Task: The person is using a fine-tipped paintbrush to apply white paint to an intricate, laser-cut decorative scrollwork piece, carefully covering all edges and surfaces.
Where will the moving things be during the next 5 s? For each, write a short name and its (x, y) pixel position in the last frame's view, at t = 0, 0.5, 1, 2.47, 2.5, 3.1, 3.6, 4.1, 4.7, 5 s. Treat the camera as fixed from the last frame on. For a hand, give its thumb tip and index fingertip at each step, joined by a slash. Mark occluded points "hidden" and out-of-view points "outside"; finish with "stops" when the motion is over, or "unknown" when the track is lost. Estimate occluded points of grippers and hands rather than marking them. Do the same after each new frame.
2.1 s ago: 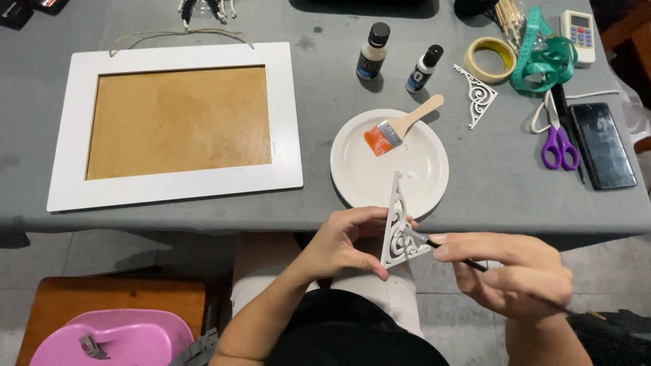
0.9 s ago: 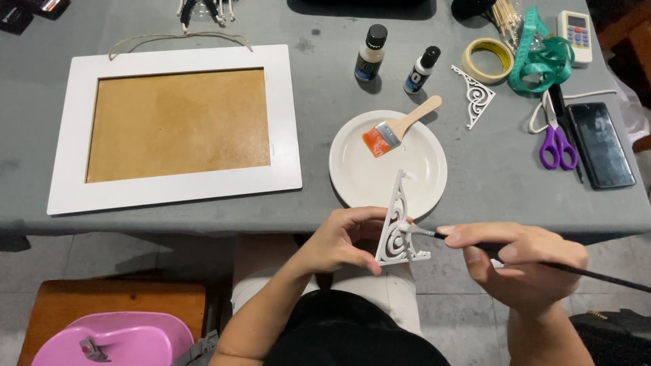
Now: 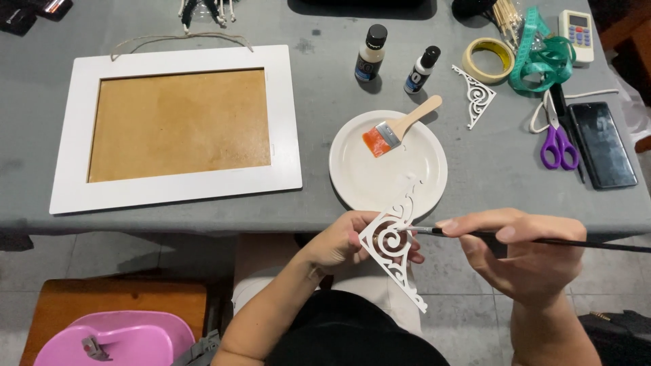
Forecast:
thin black-handled paintbrush: (529, 240) (508, 255) (512, 269) (530, 262) (530, 263) (515, 270) (511, 274) (516, 258) (526, 263) (520, 225)
left hand: (354, 242)/(414, 234) (356, 233)/(414, 228) (354, 230)/(414, 234) (362, 242)/(411, 232) (362, 243)/(412, 231) (367, 242)/(411, 236) (368, 241)/(412, 235) (365, 240)/(411, 231) (365, 244)/(410, 232) (369, 249)/(411, 220)
right hand: (466, 242)/(509, 233) (442, 244)/(473, 252) (446, 242)/(476, 276) (471, 247)/(520, 277) (469, 248)/(521, 277) (451, 247)/(483, 276) (451, 251)/(486, 257) (450, 235)/(488, 271) (461, 246)/(506, 268) (461, 232)/(504, 220)

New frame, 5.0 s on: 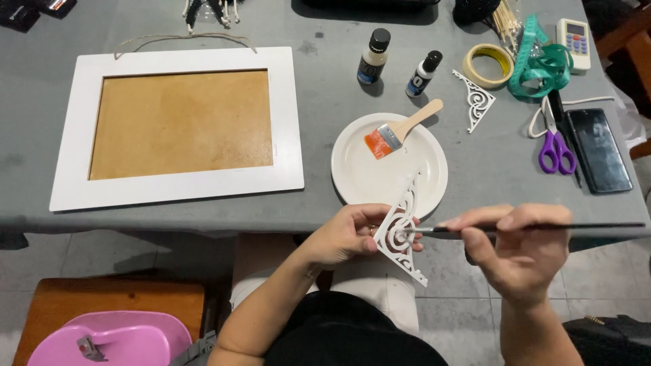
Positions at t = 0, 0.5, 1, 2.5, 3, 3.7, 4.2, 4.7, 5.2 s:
large white scrollwork corner piece: (400, 234) (398, 231) (398, 232) (399, 237) (387, 185) (382, 182) (384, 186) stops
thin black-handled paintbrush: (524, 228) (511, 232) (524, 245) (543, 216) (490, 270) (414, 284) (402, 284) (400, 282) (407, 279)
left hand: (374, 249)/(414, 222) (373, 250)/(414, 221) (372, 250)/(412, 221) (372, 255)/(414, 229) (392, 207)/(378, 170) (398, 201)/(374, 166) (398, 208)/(378, 169) (398, 212)/(379, 170) (403, 213)/(380, 172)
right hand: (465, 233)/(509, 222) (474, 233)/(517, 226) (483, 237)/(522, 239) (516, 207)/(563, 210) (474, 272)/(519, 285) (402, 258)/(401, 266) (404, 267)/(382, 266) (408, 265)/(380, 260) (405, 263)/(389, 269)

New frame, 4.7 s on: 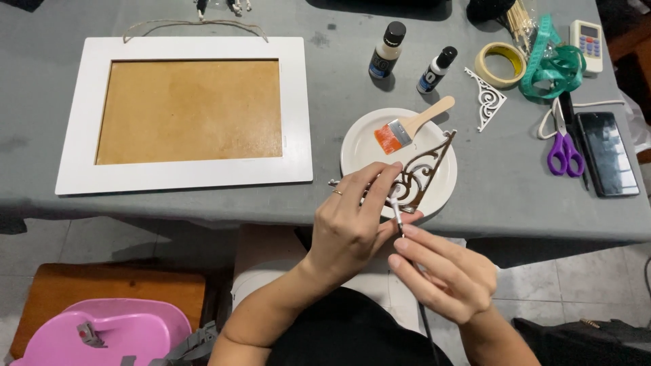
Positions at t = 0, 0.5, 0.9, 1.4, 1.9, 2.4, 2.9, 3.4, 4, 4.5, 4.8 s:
large white scrollwork corner piece: (403, 184) (405, 186) (405, 186) (410, 189) (408, 186) (408, 187) (411, 188) (399, 199) (399, 185) (400, 187) (406, 189)
thin black-handled paintbrush: (415, 281) (422, 278) (434, 286) (455, 259) (433, 276) (421, 286) (515, 287) (514, 283) (485, 278) (440, 276) (438, 289)
left hand: (415, 210)/(396, 167) (420, 211)/(396, 169) (420, 211)/(398, 169) (426, 211)/(400, 170) (416, 216)/(399, 169) (424, 213)/(394, 163) (428, 235)/(402, 166) (355, 203)/(418, 194) (417, 204)/(388, 169) (413, 207)/(392, 170) (419, 215)/(394, 174)
right hand: (423, 264)/(394, 258) (420, 262)/(403, 267) (424, 271)/(419, 277) (440, 245)/(436, 250) (413, 236)/(412, 256) (416, 264)/(396, 260) outside/(528, 308) (541, 324)/(538, 293) (465, 293)/(488, 286) (418, 265)/(417, 254) (419, 282)/(418, 273)

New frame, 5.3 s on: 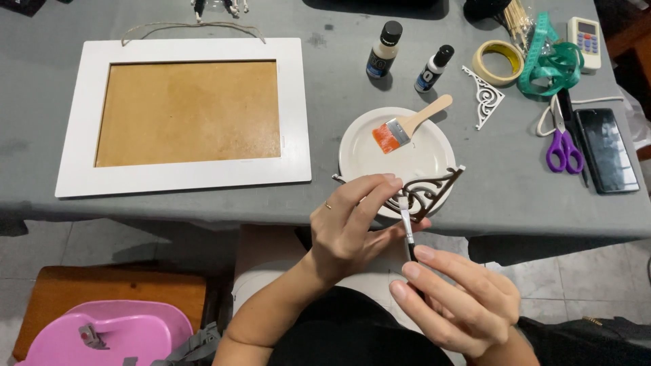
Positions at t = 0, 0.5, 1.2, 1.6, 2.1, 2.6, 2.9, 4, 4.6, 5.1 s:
large white scrollwork corner piece: (409, 195) (405, 193) (408, 192) (411, 194) (413, 201) (416, 201) (416, 201) (392, 199) (403, 205) (401, 206)
thin black-handled paintbrush: (420, 285) (428, 283) (429, 285) (436, 287) (450, 294) (444, 289) (444, 289) (507, 275) (515, 264) (519, 261)
left hand: (425, 219)/(394, 182) (401, 208)/(401, 183) (403, 187)/(406, 184) (405, 186)/(412, 191) (412, 208)/(418, 203) (416, 207)/(421, 202) (418, 209)/(420, 203) (340, 203)/(417, 198) (356, 210)/(425, 208) (355, 210)/(423, 209)
right hand: (406, 275)/(398, 288) (418, 265)/(411, 279) (423, 272)/(416, 285) (431, 273)/(421, 280) (440, 302)/(440, 296) (429, 254)/(421, 262) (430, 274)/(428, 278) (479, 264)/(532, 275) (475, 244)/(526, 252) (492, 247)/(538, 254)

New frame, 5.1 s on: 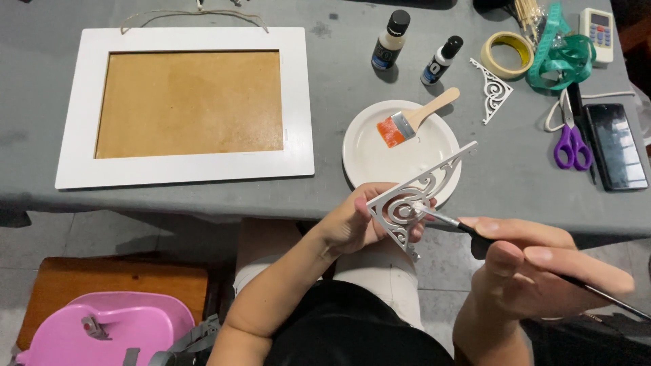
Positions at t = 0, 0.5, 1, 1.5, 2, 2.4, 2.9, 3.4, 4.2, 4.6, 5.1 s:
large white scrollwork corner piece: (407, 202) (408, 191) (408, 188) (408, 183) (412, 175) (419, 177) (425, 179) (425, 180) (426, 184) (429, 188) (432, 191)
thin black-handled paintbrush: (531, 261) (490, 274) (467, 281) (488, 299) (543, 290) (529, 283) (529, 245) (524, 201) (470, 283) (523, 281) (528, 270)
left hand: (361, 206)/(429, 206) (364, 202)/(427, 183) (366, 203)/(428, 180) (371, 202)/(425, 175) (429, 217)/(409, 156) (431, 213)/(423, 154) (411, 216)/(431, 160) (411, 213)/(432, 166) (414, 217)/(450, 149) (416, 224)/(454, 152) (416, 229)/(455, 160)
right hand: (504, 246)/(550, 255) (469, 261)/(510, 279) (444, 266)/(474, 286) (492, 308)/(514, 318) (551, 304)/(574, 297) (497, 273)/(546, 287) (494, 216)/(504, 228) (463, 211)/(506, 188) (430, 244)/(452, 258) (461, 247)/(498, 277) (464, 244)/(494, 262)

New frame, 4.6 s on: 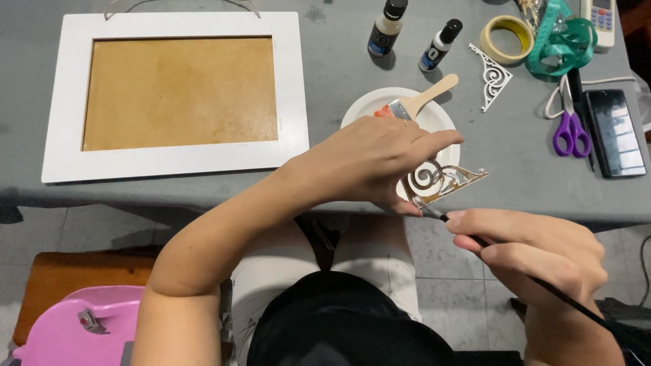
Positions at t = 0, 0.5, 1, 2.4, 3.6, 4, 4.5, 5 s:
large white scrollwork corner piece: (427, 178) (430, 182) (434, 178) (357, 147) (383, 211) (374, 186) (373, 127) (435, 157)
thin black-handled paintbrush: (524, 272) (530, 262) (542, 241) (488, 189) (537, 252) (537, 262) (553, 254) (596, 226)
left hand: (413, 216)/(453, 141) (414, 221)/(454, 149) (414, 217)/(464, 137) (346, 197)/(352, 124) (384, 255)/(390, 196) (373, 241)/(370, 169) (372, 142)/(377, 112) (440, 208)/(435, 98)
right hand: (460, 238)/(498, 269) (463, 236)/(494, 253) (486, 227)/(514, 250) (472, 177)/(486, 190) (516, 241)/(543, 251) (519, 250)/(547, 263) (543, 252)/(568, 254) (635, 248)/(624, 233)

